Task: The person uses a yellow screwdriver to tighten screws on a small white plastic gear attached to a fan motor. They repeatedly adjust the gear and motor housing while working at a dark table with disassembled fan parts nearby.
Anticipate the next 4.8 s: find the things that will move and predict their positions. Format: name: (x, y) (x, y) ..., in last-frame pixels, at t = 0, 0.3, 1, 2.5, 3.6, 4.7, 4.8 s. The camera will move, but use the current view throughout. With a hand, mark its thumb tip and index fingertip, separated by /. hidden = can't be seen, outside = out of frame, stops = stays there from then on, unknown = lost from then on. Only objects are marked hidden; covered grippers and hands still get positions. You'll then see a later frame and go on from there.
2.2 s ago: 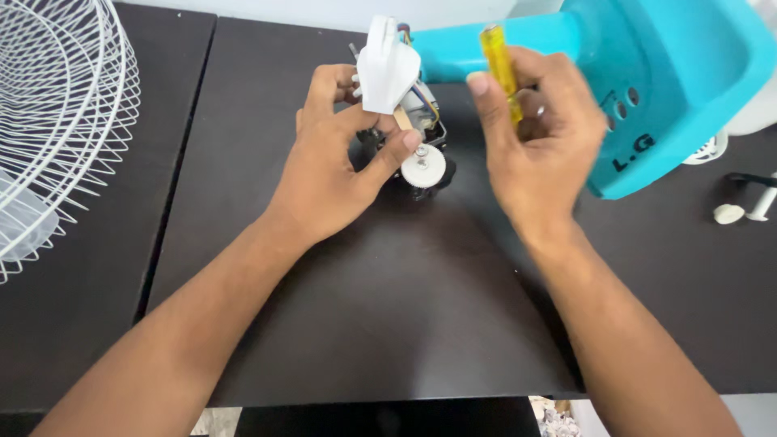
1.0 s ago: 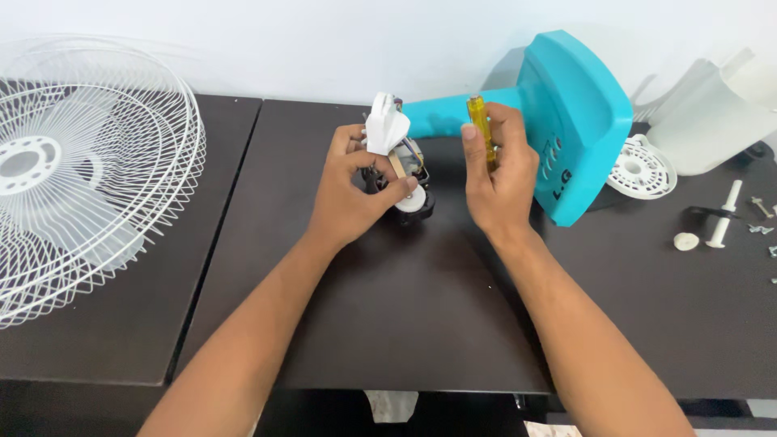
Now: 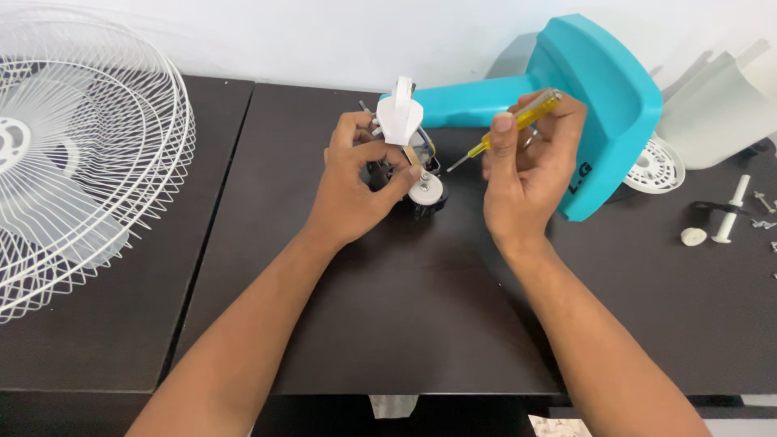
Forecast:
yellow screwdriver: (504, 131) (495, 125) (466, 132) (459, 130) (489, 130) (533, 225) (552, 255)
left hand: (419, 174)/(404, 170) (419, 174)/(405, 167) (419, 175)/(405, 168) (420, 182)/(408, 173) (419, 173)/(406, 167) (356, 136)/(349, 150) (368, 153)/(356, 164)
right hand: (501, 115)/(528, 105) (483, 123)/(528, 86) (457, 132)/(493, 91) (440, 129)/(475, 91) (475, 126)/(498, 89) (508, 194)/(492, 190) (527, 228)/(504, 223)

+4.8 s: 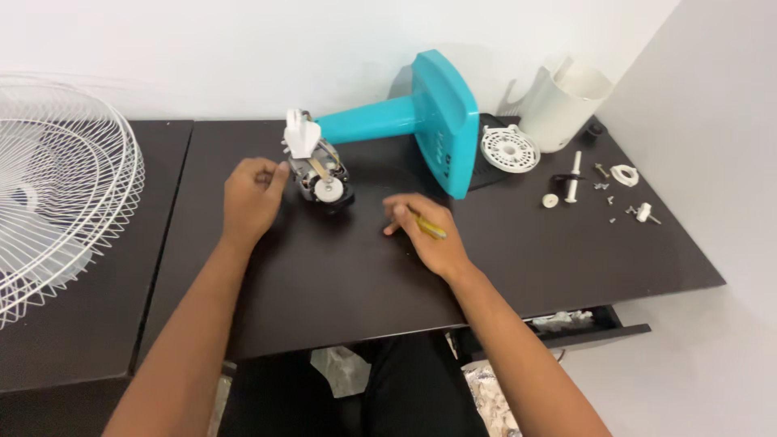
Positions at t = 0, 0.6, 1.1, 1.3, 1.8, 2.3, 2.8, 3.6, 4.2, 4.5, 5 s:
yellow screwdriver: (421, 222) (516, 254) (570, 231) (574, 228) (574, 231) (578, 235) (580, 236) (569, 236) (545, 228) (530, 240) (449, 264)
small round white cap nut: (550, 200) (550, 200) (550, 200) (550, 200) (550, 200) (550, 200) (541, 209) (473, 245) (362, 220) (358, 215) (354, 216)
white plastic bolt with black clip: (573, 177) (573, 177) (573, 177) (573, 177) (573, 177) (561, 184) (560, 207) (556, 211) (533, 208) (507, 217) (413, 247)
left hand: (284, 164)/(277, 174) (440, 246)/(426, 245) (550, 211)/(558, 183) (565, 198)/(589, 160) (599, 207)/(600, 168) (574, 211)/(581, 176) (553, 212)/(554, 184) (489, 261)/(488, 247) (371, 236)/(370, 228) (369, 228)/(369, 228) (363, 237)/(366, 230)
right hand: (397, 204)/(388, 204) (488, 243)/(480, 241) (567, 208)/(560, 201) (561, 210)/(577, 201) (551, 215)/(578, 202) (552, 217)/(588, 201) (553, 219)/(589, 206) (546, 231)/(576, 216) (541, 217)/(544, 212) (521, 227)/(523, 224) (425, 261)/(430, 252)

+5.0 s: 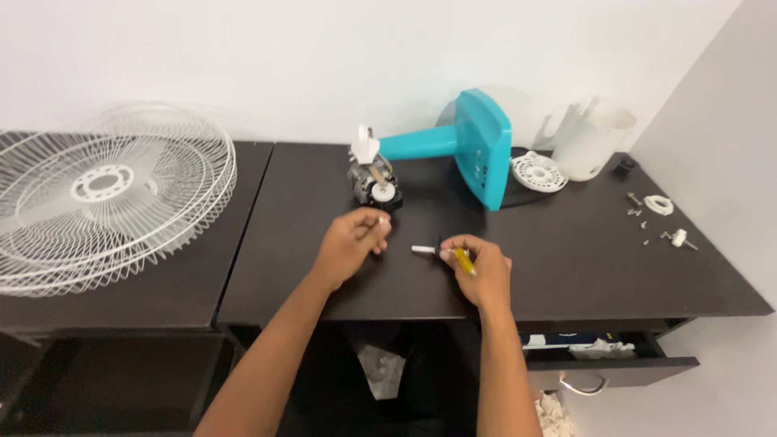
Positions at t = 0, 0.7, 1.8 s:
yellow screwdriver: (463, 259) (446, 251) (436, 247)
small round white cap nut: (384, 221) (373, 208) (373, 212)
white plastic bolt with black clip: (435, 250) (409, 231) (399, 228)
left hand: (389, 231)/(392, 226) (375, 219)/(377, 201) (375, 223)/(377, 203)
right hand: (442, 255)/(447, 248) (419, 234)/(420, 232) (405, 238)/(413, 230)

